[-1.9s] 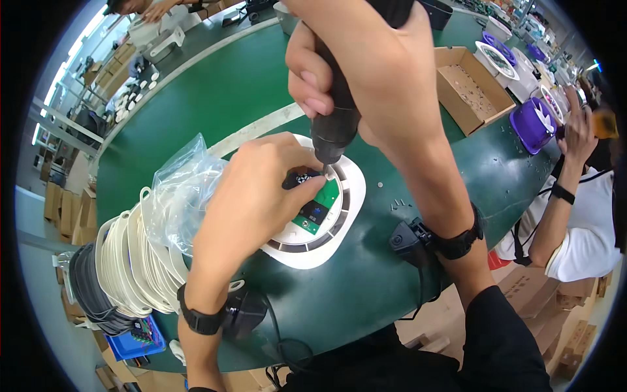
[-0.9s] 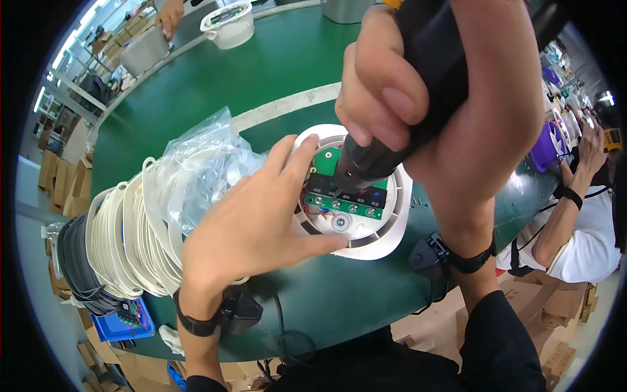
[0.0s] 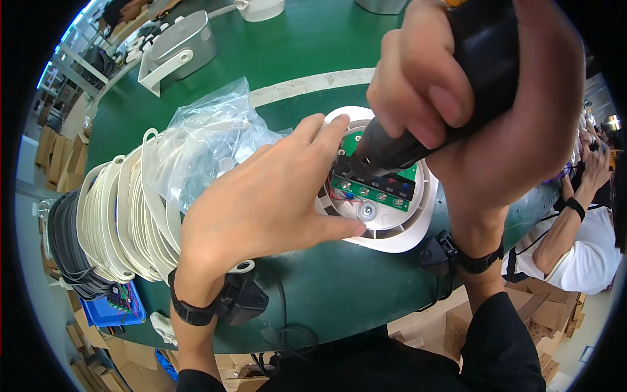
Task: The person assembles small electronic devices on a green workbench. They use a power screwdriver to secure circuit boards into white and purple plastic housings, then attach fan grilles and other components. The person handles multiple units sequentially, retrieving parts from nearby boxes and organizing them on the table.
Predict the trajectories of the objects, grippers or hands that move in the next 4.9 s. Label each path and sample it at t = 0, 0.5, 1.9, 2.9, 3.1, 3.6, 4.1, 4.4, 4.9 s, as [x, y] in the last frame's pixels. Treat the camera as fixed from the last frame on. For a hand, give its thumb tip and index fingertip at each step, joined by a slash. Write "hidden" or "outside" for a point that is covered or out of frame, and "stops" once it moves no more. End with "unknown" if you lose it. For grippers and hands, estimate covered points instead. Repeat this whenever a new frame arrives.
black electric screwdriver: [470, 83] [449, 76] [449, 159] [452, 170] stops
white fan housing: [377, 184] [359, 193] stops
green circuit board: [375, 176] [377, 175] [341, 104] [321, 104] [321, 101] [325, 105] [331, 95] [334, 97] [333, 107]
blue battery pack: hidden hidden [359, 177] [359, 177] [356, 173] [385, 175] [380, 187] [369, 193] [371, 196]
left hand: [350, 225]/[340, 138] [316, 191]/[331, 153] [344, 94]/[360, 80] [325, 84]/[326, 94] [328, 78]/[329, 98] [325, 74]/[330, 99] [341, 68]/[342, 83] [343, 69]/[340, 82] [342, 72]/[346, 93]

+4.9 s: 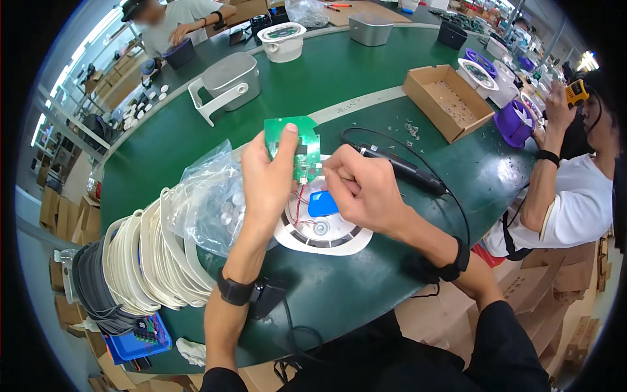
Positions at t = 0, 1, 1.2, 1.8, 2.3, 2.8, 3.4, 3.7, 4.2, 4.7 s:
black electric screwdriver: [404, 171] [404, 171] [404, 171] [404, 171] [404, 171] [404, 171] [403, 167] [399, 163] [434, 125] [512, 206]
white fan housing: [322, 214] [322, 214] [322, 214] [322, 214] [322, 214] [328, 190] [303, 192] [335, 208] [376, 222] [350, 191]
green circuit board: [294, 149] [331, 165] [331, 165] [331, 165] [331, 165] [331, 165] hidden hidden hidden hidden
blue battery pack: [323, 203] [400, 300] outside hidden hidden hidden hidden hidden hidden hidden
left hand: [291, 123]/[300, 136] [387, 312]/[376, 236] outside/[314, 356] outside [313, 285]/[313, 239] [330, 225]/[341, 190] [261, 186]/[276, 175] [291, 225]/[290, 201] [366, 247]/[373, 175] [426, 268]/[435, 201]
right hand: [329, 170]/[335, 169] [494, 243]/[486, 239] [390, 372]/[377, 345] [411, 249]/[404, 245] [429, 186]/[434, 171] [486, 139]/[503, 138] [402, 183]/[413, 166] [400, 180]/[405, 166] [420, 145]/[430, 132] [479, 209]/[487, 183]

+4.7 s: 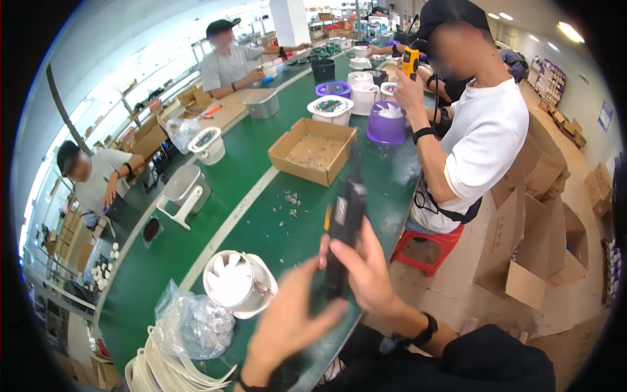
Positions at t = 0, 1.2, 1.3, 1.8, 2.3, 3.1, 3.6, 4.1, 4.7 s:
black electric screwdriver: [345, 225] [206, 169] [211, 172] [215, 186] [207, 195] [210, 194] [211, 197] [203, 208] [205, 210]
white fan housing: [238, 283] [242, 275] [239, 265] [227, 257] [226, 258] [225, 257] [228, 260] [233, 263] [233, 263]
left hand: [334, 302]/[306, 254] [255, 299]/[229, 250] [250, 278]/[214, 241] [230, 260]/[196, 231] [231, 260]/[197, 233] [231, 259]/[198, 231] [234, 273]/[214, 235] stops
right hand: [332, 241]/[338, 212] [178, 176]/[186, 168] [184, 176]/[190, 170] [188, 188]/[196, 188] [185, 208]/[193, 203] [184, 197]/[196, 199] [177, 184]/[191, 198] [179, 210]/[187, 210] [179, 218]/[187, 219]

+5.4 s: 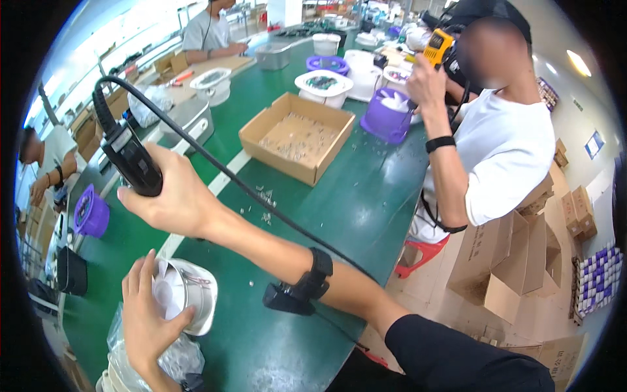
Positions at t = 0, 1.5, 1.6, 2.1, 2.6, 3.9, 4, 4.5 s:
black electric screwdriver: [145, 181] [136, 220] [137, 209] [131, 222] [143, 203] [150, 226] [147, 230] [139, 250]
white fan housing: [182, 296] [176, 292] [178, 288] [184, 294] [176, 285] [185, 280] stops
left hand: [185, 312]/[147, 254] [186, 309]/[154, 255] [189, 307]/[157, 253] [187, 313]/[157, 257] [191, 305]/[155, 249] [196, 290]/[159, 244] [195, 289]/[157, 243] [191, 295]/[167, 252]
right hand: [123, 196]/[140, 184] [111, 249]/[121, 232] [113, 245]/[120, 224] [110, 241]/[126, 226] [111, 220]/[136, 230] [102, 216]/[125, 230] [103, 217]/[125, 233] [97, 250]/[119, 257]

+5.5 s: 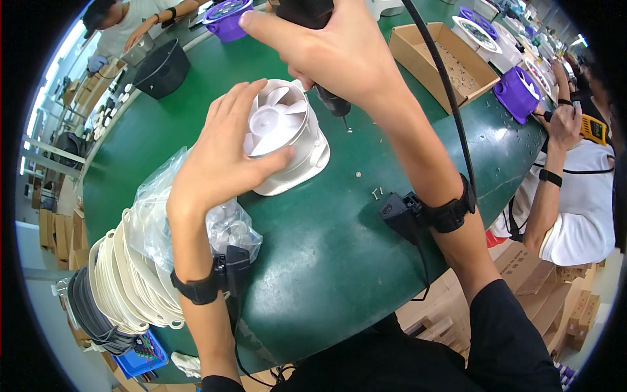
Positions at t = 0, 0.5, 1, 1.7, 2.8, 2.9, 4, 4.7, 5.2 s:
black electric screwdriver: [315, 39] [369, 27] [363, 28] [304, 53] [324, 42] [325, 42] outside outside [333, 266]
white fan housing: [284, 137] [266, 127] [281, 130] [278, 126] [286, 132] [286, 132] [268, 124] [294, 37] [294, 37]
left hand: [280, 152]/[262, 84] [328, 149]/[321, 122] [280, 128]/[253, 74] [279, 144]/[248, 79] [293, 155]/[250, 79] [293, 155]/[249, 79] [278, 156]/[251, 82] [284, 293]/[294, 254] [276, 334]/[275, 326]
right hand: [248, 6]/[268, 13] outside outside [241, 2]/[262, 31] outside/[281, 26] outside/[283, 24] outside outside [340, 281]/[304, 286]

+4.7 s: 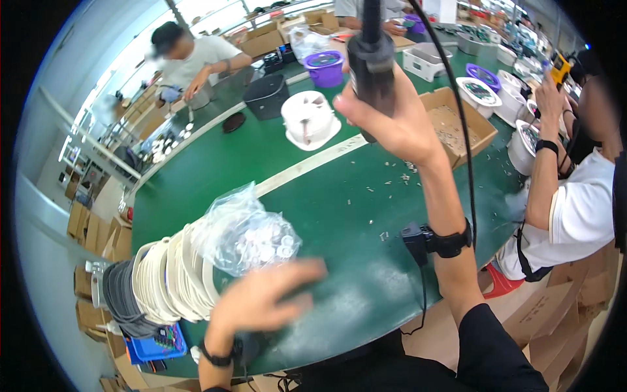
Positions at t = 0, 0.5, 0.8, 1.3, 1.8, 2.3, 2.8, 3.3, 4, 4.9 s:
black electric screwdriver: [372, 83] [343, 291] [359, 252] stops
left hand: [303, 298]/[313, 270] [291, 344]/[292, 336] [287, 340]/[289, 333] [369, 340]/[371, 309] [363, 336]/[364, 303] [367, 344]/[368, 309] [369, 345]/[363, 307] [361, 323]/[357, 293] [334, 318]/[344, 299] outside/[471, 377]
right hand: [330, 111]/[336, 77] [348, 301]/[319, 300] [371, 315]/[361, 288] outside outside outside outside outside outside outside

